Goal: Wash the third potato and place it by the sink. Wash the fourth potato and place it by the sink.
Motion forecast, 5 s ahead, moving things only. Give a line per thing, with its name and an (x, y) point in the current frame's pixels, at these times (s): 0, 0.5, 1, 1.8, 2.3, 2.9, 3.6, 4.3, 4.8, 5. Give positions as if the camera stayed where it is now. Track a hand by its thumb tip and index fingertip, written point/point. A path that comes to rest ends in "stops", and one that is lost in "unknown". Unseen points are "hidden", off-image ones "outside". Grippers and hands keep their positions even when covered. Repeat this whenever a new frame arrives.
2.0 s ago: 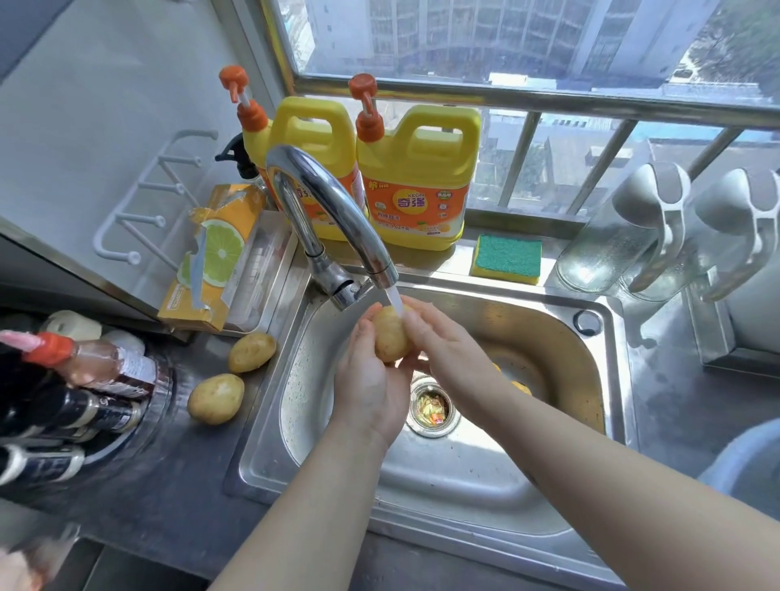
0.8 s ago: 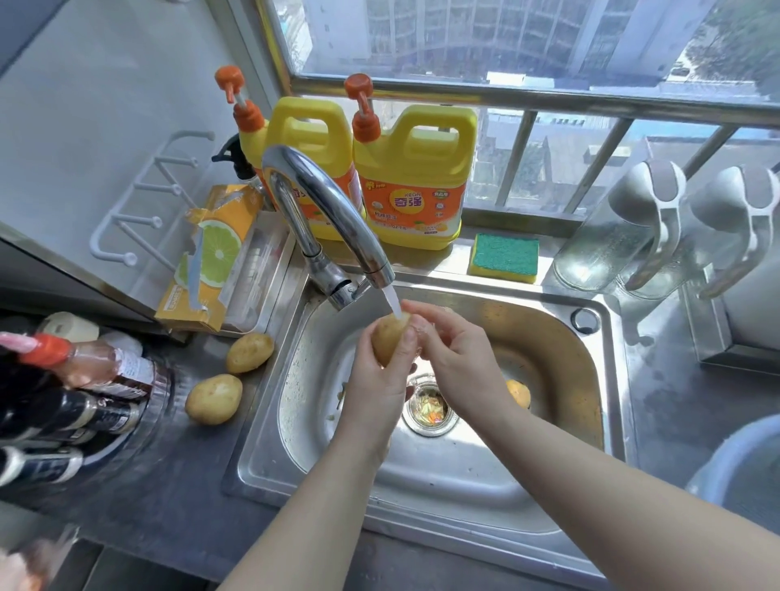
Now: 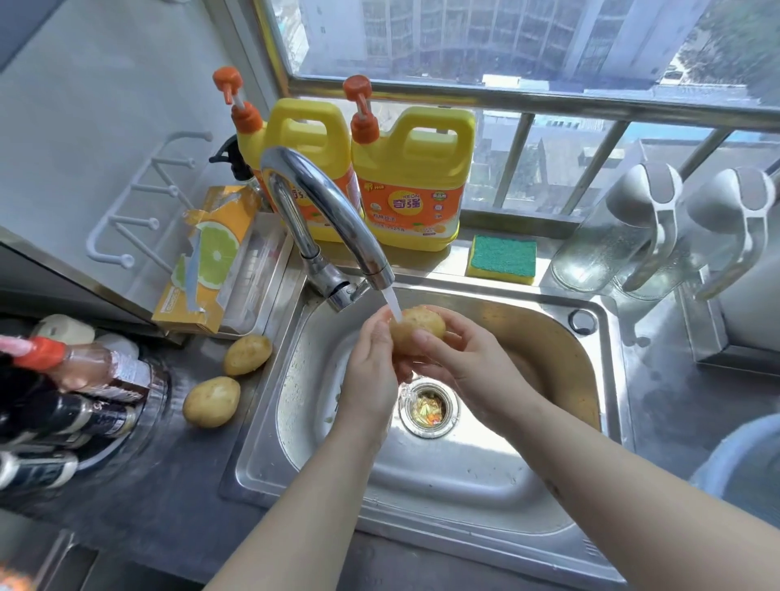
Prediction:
small yellow potato: (417, 329) (418, 328) (409, 322) (399, 331) (413, 338) (336, 390) (204, 358) (206, 358) (182, 368) (182, 368)
left hand: (385, 320)/(406, 308) (412, 327)/(426, 320) (400, 336)/(415, 320) (372, 322)/(399, 322) (402, 325)/(420, 318) (352, 404)/(341, 366) (222, 361)/(196, 346) (230, 367)/(198, 346) (407, 424)/(407, 404) (439, 454)/(430, 433)
right hand: (411, 344)/(415, 315) (399, 349)/(405, 313) (393, 341)/(396, 317) (394, 361)/(400, 308) (414, 311)/(404, 320) (398, 387)/(393, 383) (370, 399)/(366, 397) (355, 397)/(351, 396) (448, 427)/(451, 427) (486, 427)/(497, 411)

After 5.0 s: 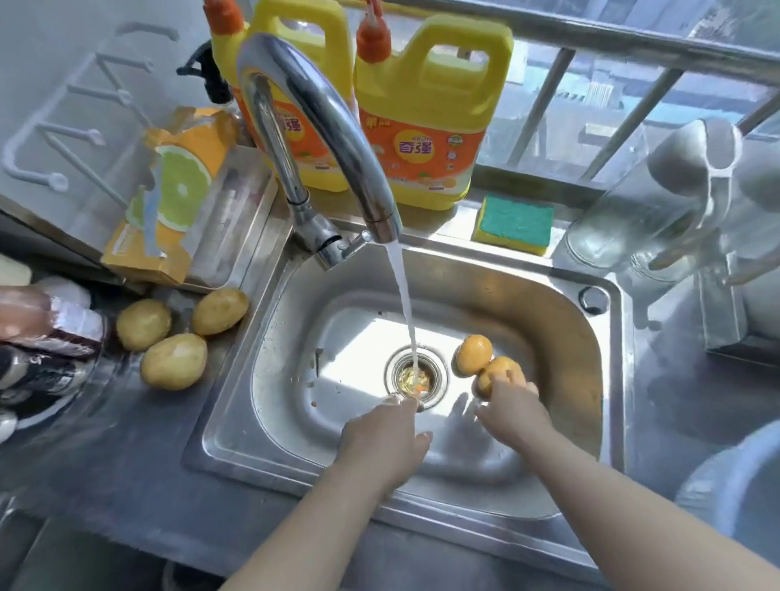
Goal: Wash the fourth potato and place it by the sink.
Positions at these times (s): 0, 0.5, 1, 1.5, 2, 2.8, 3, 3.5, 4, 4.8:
large oval potato: (500, 377) (484, 415) (436, 405) (423, 326) (418, 321) (414, 332) (412, 329) (398, 333) stops
left hand: (428, 431)/(418, 407) (425, 417)/(415, 391) (403, 393)/(401, 387) (437, 326)/(430, 301) (395, 290)/(417, 293) (382, 313)/(410, 310) (407, 323)/(407, 302) (373, 307)/(407, 314) (398, 323)/(416, 312) (378, 314)/(402, 309)
right hand: (476, 402)/(488, 387) (494, 427)/(493, 392) (418, 411)/(424, 410) (434, 294)/(394, 322) (399, 304)/(392, 294) (387, 311)/(381, 318) (421, 294)/(395, 316) (393, 330)/(388, 295) (403, 282)/(392, 301) (399, 288)/(384, 302)

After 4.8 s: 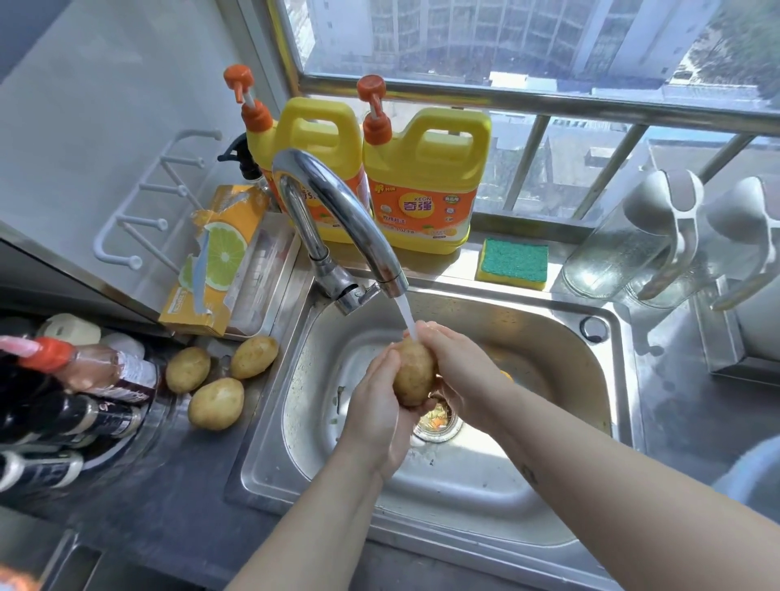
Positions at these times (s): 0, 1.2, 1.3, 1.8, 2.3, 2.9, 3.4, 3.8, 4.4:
large oval potato: (412, 370) (402, 366) (405, 363) (415, 360) (418, 363) (418, 364) (424, 355) (429, 355) (424, 364)
left hand: (393, 354)/(414, 347) (382, 347)/(409, 356) (384, 346)/(415, 355) (397, 336)/(439, 354) (413, 345)/(419, 329) (414, 335)/(431, 334) (410, 324)/(439, 324) (417, 324)/(434, 314) (419, 327)/(427, 327)
right hand: (410, 330)/(398, 343) (408, 338)/(392, 333) (398, 342)/(395, 335) (412, 354)/(403, 344) (419, 323)/(392, 363) (424, 324)/(413, 370) (433, 312)/(412, 359) (408, 348)/(411, 351) (436, 332)/(404, 359)

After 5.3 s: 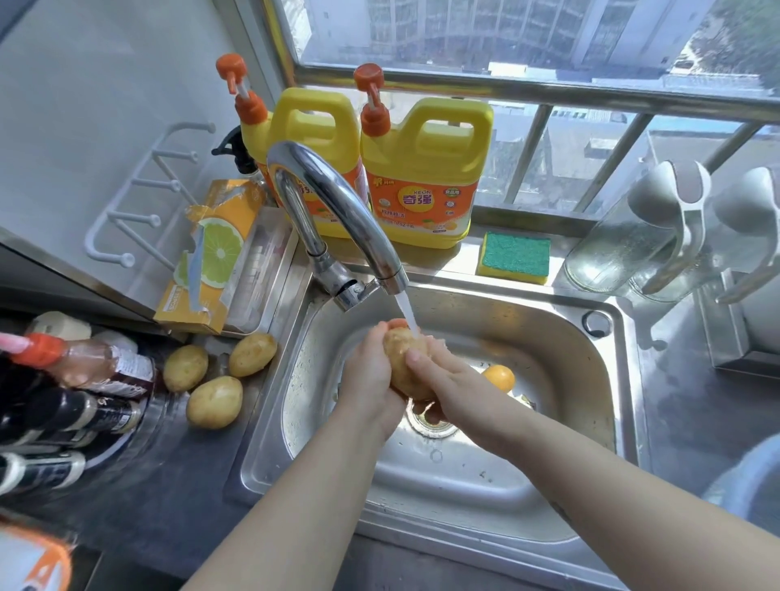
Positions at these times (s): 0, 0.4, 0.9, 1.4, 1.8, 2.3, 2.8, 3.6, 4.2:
large oval potato: (409, 362) (425, 346) (411, 355) (416, 349) (428, 348) (412, 350) (420, 349) (406, 352) (417, 343)
left hand: (389, 326)/(411, 330) (409, 320)/(427, 316) (392, 314)/(417, 324) (385, 312)/(422, 319) (428, 311)/(431, 310) (391, 320)/(418, 321) (400, 322)/(422, 315) (416, 328)/(406, 313) (390, 327)/(421, 330)
right hand: (405, 354)/(394, 343) (429, 314)/(406, 336) (402, 353)/(419, 312) (408, 348)/(417, 307) (439, 311)/(410, 337) (400, 355)/(412, 319) (408, 342)/(406, 323) (411, 343)/(394, 326) (408, 335)/(400, 321)

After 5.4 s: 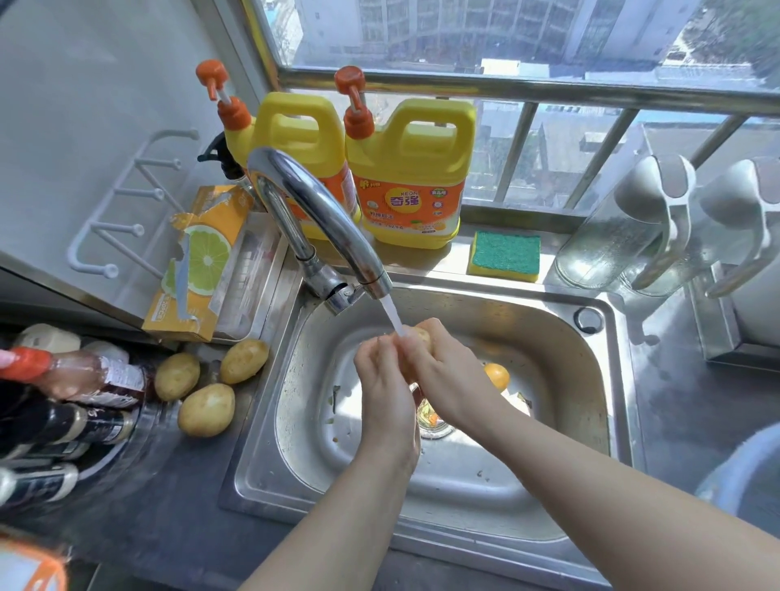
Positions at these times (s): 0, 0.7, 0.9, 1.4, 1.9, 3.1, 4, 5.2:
large oval potato: (412, 351) (397, 358) (390, 350) (416, 359) (405, 348) (407, 356) (413, 357) (401, 354)
left hand: (389, 341)/(401, 336) (383, 336)/(391, 336) (364, 335)/(373, 324) (397, 338)/(403, 315) (383, 334)/(396, 314) (380, 323)/(405, 324) (389, 335)/(417, 331) (377, 339)/(398, 325)
right hand: (404, 328)/(412, 353) (401, 364)/(378, 331) (388, 363)/(385, 319) (411, 319)/(383, 353) (390, 330)/(394, 325) (408, 328)/(389, 323) (384, 332)/(388, 327) (379, 345)/(378, 330)

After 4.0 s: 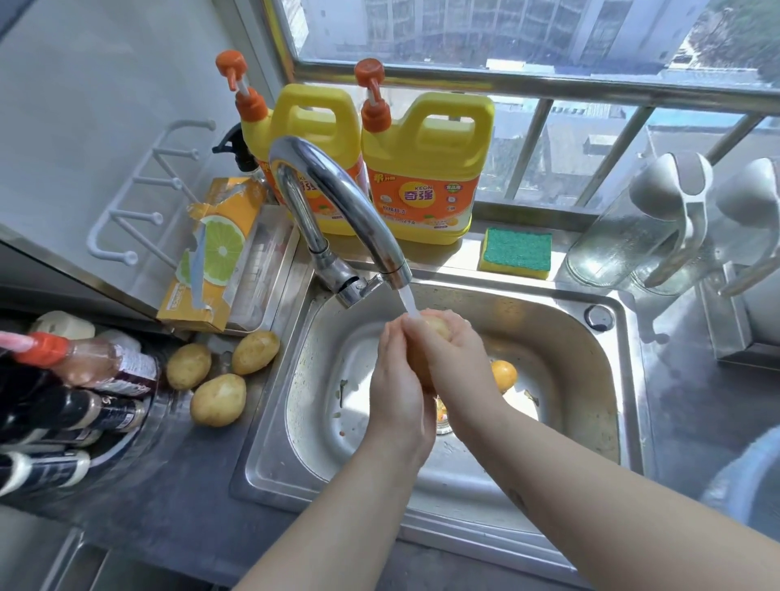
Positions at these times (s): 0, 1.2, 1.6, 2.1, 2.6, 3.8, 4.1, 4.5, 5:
large oval potato: (427, 350) (415, 347) (422, 353) (403, 360) (422, 355) (424, 352) (421, 350) (409, 355) (413, 331)
left hand: (402, 328)/(430, 324) (391, 331)/(411, 318) (413, 335)/(402, 311) (395, 334)/(417, 337) (408, 321)/(437, 318) (410, 342)/(436, 331) (436, 337)/(402, 315) (400, 338)/(419, 339) (425, 334)/(405, 305)
right hand: (399, 324)/(402, 320) (394, 337)/(392, 323) (424, 322)/(401, 319) (385, 373)/(391, 324) (425, 316)/(400, 325) (403, 332)/(408, 318) (428, 317)/(402, 324) (401, 347)/(388, 314) (438, 294)/(409, 318)

